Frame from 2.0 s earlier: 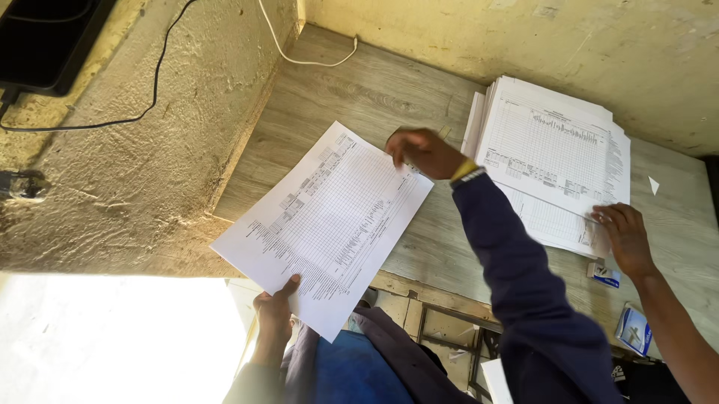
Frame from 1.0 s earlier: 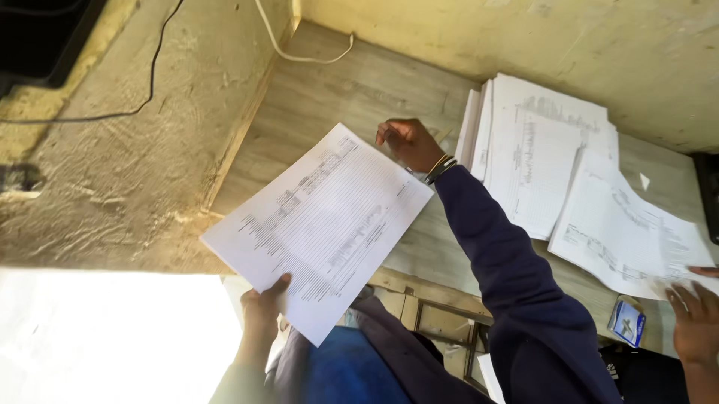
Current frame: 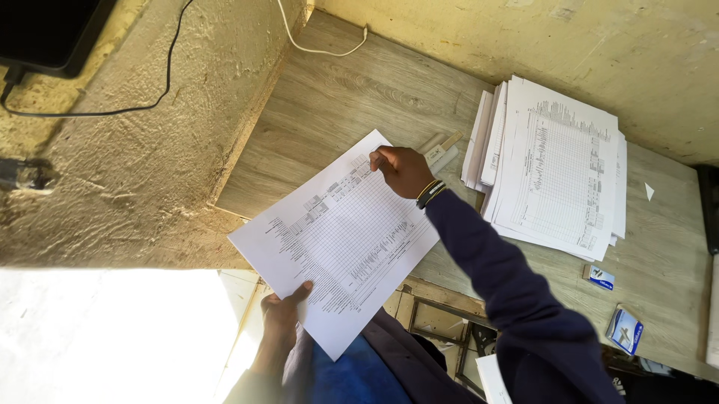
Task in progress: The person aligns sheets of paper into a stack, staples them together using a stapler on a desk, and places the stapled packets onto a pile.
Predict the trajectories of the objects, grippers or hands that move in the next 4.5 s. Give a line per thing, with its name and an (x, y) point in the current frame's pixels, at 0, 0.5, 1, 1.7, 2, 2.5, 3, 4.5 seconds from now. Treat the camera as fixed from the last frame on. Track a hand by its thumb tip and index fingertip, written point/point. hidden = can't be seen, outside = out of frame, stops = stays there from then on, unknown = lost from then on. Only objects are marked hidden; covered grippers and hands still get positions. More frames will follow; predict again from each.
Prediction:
stapled packet of printed forms: (343, 239) (339, 240) (334, 236) (336, 241) (338, 238) (353, 257) stops
white heavy-duty stapler: (438, 153) (434, 161) (438, 162) (435, 164) (435, 163) (421, 169) hidden hidden
left hand: (312, 289)/(307, 285) (311, 288)/(306, 287) (306, 286)/(293, 278) (310, 285)/(299, 292) (320, 276)/(292, 287) (316, 303)/(312, 295) (325, 310)/(303, 307) (322, 303)/(317, 295)
right hand: (374, 159)/(376, 177) (374, 165)/(374, 178) (372, 167)/(370, 173) (365, 166)/(370, 178) (357, 177)/(368, 182) (392, 136)/(396, 157) (391, 143)/(391, 163) (387, 142)/(390, 165)

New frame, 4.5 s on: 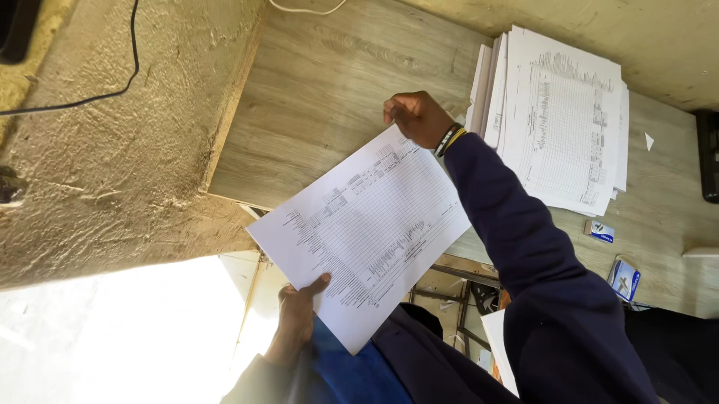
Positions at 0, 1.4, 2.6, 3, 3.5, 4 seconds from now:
stapled packet of printed forms: (362, 233) (348, 241) (549, 104) (494, 152) (511, 158) (492, 157)
left hand: (332, 282)/(325, 274) (317, 296)/(311, 285) (381, 136)/(380, 138) (403, 136)/(393, 128) (452, 124)/(451, 106) (406, 133)/(396, 103)
right hand: (387, 108)/(391, 133) (427, 255)/(419, 292) (535, 190)/(547, 168) (510, 195)/(524, 177) (519, 188)/(535, 166) (479, 201)/(489, 184)

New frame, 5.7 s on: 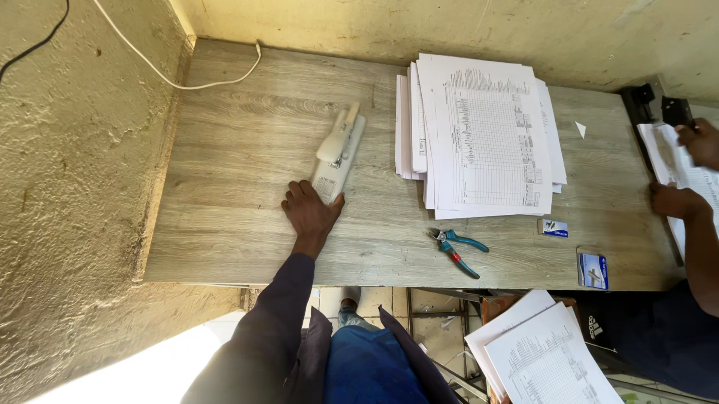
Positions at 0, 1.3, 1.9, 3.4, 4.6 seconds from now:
white heavy-duty stapler: (337, 155) (327, 125) stops
bundle of printed forms: (483, 135) (485, 148) (482, 154) (348, 270) (321, 256)
left hand: (345, 200)/(309, 194) (326, 199)/(302, 190) (319, 201)/(305, 195) (260, 247)/(281, 242) (248, 251)/(228, 242)

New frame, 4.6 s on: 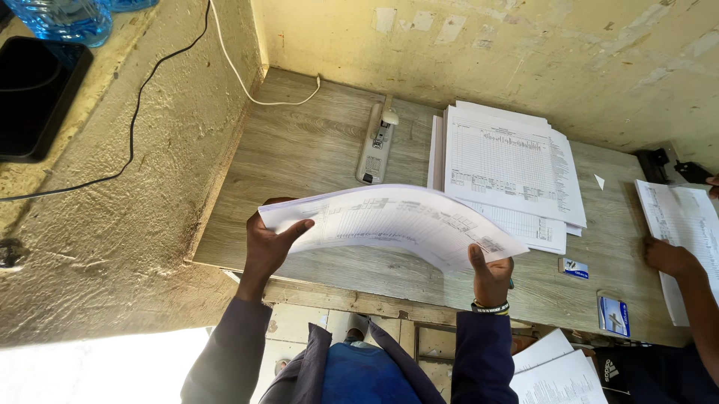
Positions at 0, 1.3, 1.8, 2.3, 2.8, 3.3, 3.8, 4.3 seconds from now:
bundle of printed forms: (393, 221) (330, 239) (327, 235) (327, 237) (328, 237) (328, 235) (324, 271) (341, 230)
left hand: (315, 226)/(297, 217) (346, 264)/(349, 219) (336, 316)/(338, 310) (313, 285)/(319, 290) (308, 289)/(312, 290) (309, 307)/(310, 307) (283, 335)/(284, 328) (287, 260)/(285, 253)
right hand: (472, 250)/(484, 236) (368, 299)/(380, 279) (391, 283)/(372, 303) (418, 287)/(373, 289) (400, 287)/(373, 290) (388, 297)/(367, 308) (391, 287)/(376, 292) (383, 258)/(380, 246)

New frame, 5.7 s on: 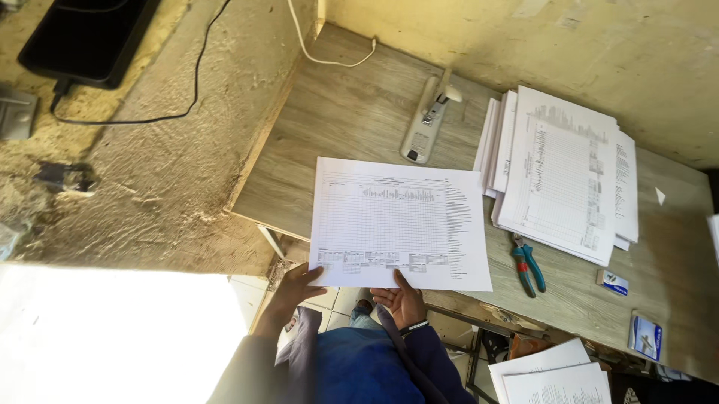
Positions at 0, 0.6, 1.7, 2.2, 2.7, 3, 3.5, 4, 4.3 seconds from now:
bundle of printed forms: (399, 224) (396, 225) (397, 225) (396, 226) (380, 225) (398, 225) stops
single printed form sheet: hidden hidden (397, 225) (396, 226) (498, 228) (484, 352) (520, 402) (581, 386) (589, 390)
left hand: (318, 275)/(322, 271) (329, 271)/(329, 270) (290, 252)/(330, 264) (288, 251)/(330, 264) (310, 257)/(330, 264) (329, 255)/(336, 258) (333, 256)/(336, 254) (338, 253)/(335, 261) (327, 256)/(324, 260)
right hand: (395, 275)/(389, 294) (359, 293)/(365, 289) (357, 289)/(357, 276) (353, 292)/(358, 284) (526, 305)/(544, 289) (502, 376)/(499, 374) outside/(580, 403) (673, 340)/(622, 349) (509, 323)/(478, 327)

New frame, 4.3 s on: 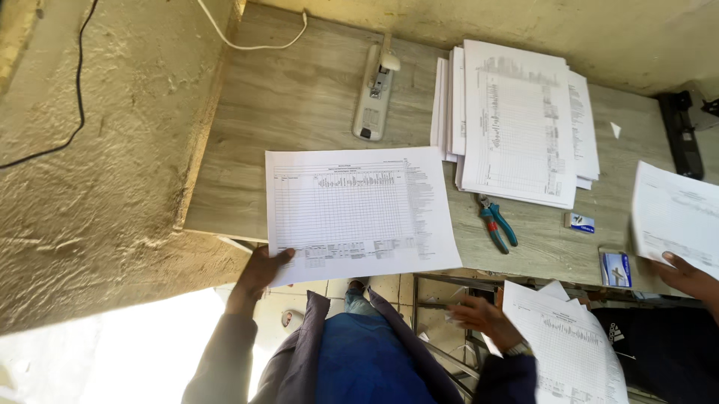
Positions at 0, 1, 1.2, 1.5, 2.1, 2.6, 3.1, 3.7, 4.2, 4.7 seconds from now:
bundle of printed forms: (359, 213) (396, 171) (380, 199) (387, 196) (387, 197) (384, 182) (379, 196) (410, 197) (437, 127) (398, 161)
left hand: (296, 255)/(294, 258) (279, 185)/(272, 198) (282, 195)/(273, 197) (289, 185)/(280, 182) (294, 192)/(284, 176) (281, 172)/(265, 160) (277, 191)/(263, 177) (408, 191)/(419, 188) (352, 126)/(338, 144) (333, 178)/(320, 186)
right hand: (483, 289)/(458, 296) (501, 218)/(501, 213) (488, 229)/(491, 224) (496, 214)/(496, 206) (485, 219)/(490, 214) (502, 194)/(499, 188) (475, 203)/(480, 192) (473, 211)/(476, 208) (479, 183)/(478, 174) (446, 202)/(451, 193)

